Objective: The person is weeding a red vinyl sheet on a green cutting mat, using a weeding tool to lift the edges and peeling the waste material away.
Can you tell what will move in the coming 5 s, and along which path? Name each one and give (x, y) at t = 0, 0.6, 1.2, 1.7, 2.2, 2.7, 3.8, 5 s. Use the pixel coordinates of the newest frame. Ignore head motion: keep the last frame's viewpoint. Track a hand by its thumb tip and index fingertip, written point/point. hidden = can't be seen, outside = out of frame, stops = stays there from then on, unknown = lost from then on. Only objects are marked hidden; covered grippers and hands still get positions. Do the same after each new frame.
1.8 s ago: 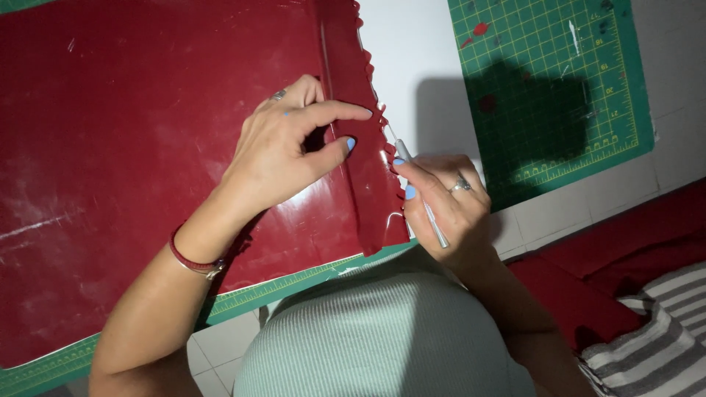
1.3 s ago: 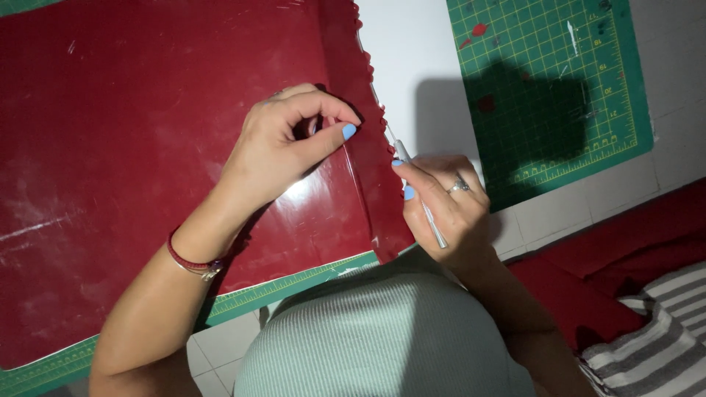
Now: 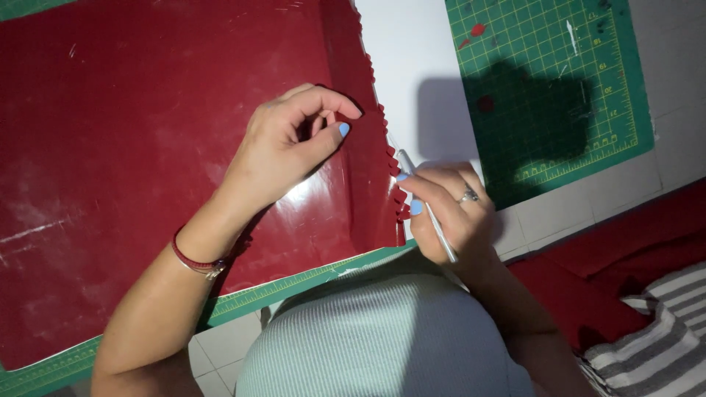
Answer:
silver craft knife: (425, 203) (423, 199) (434, 207) (434, 209) (426, 192) (444, 99) outside outside
red vinyl sheet: (193, 151) (194, 152) (195, 152) (193, 151) (183, 155) (170, 161) (164, 149) (162, 150)
left hand: (336, 128)/(355, 119) (340, 130)/(357, 119) (343, 142)/(349, 111) (335, 140)/(347, 100) (320, 106)/(323, 69) (314, 85)/(320, 56) (302, 85)/(292, 15) (302, 86)/(291, 16)
right hand: (431, 192)/(407, 177) (430, 194)/(404, 178) (431, 201)/(413, 195) (429, 199)/(413, 197) (426, 192)/(409, 175) (429, 117)/(412, 82) (387, 11)/outside (381, 3)/outside

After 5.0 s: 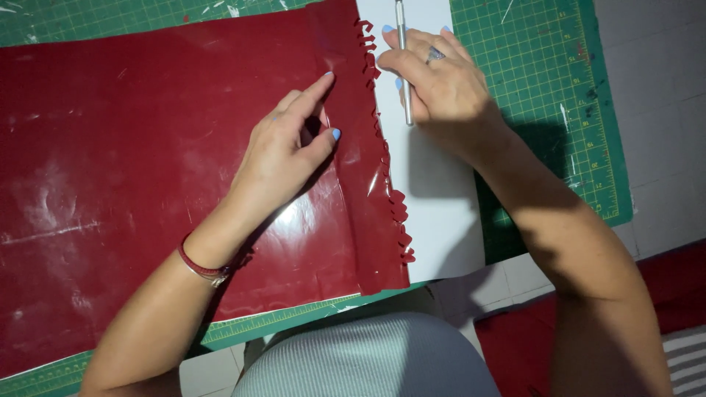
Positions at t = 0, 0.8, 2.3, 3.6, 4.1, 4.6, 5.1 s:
silver craft knife: (404, 57) (391, 67) (391, 64) (432, 96) (427, 102) (436, 98) (445, 99)
right hand: (409, 74)/(381, 68) (416, 90)/(377, 84) (399, 66)/(381, 80) (409, 88)/(406, 102) (409, 90)/(407, 107) (417, 86)/(415, 106) (424, 90)/(417, 111)

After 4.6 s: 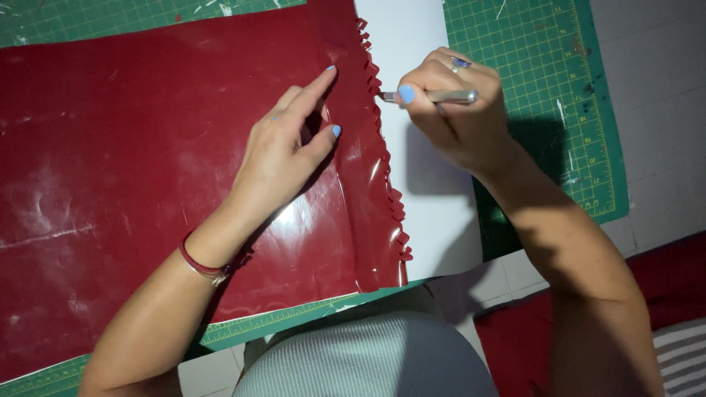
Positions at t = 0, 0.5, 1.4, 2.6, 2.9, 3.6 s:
silver craft knife: (429, 96) (439, 97) (433, 103) (438, 103) (434, 107) (430, 110)
right hand: (410, 84)/(409, 105) (417, 88)/(411, 109) (410, 94)/(412, 112) (414, 94)/(408, 120) (408, 101)/(405, 124) (408, 103)/(407, 126)

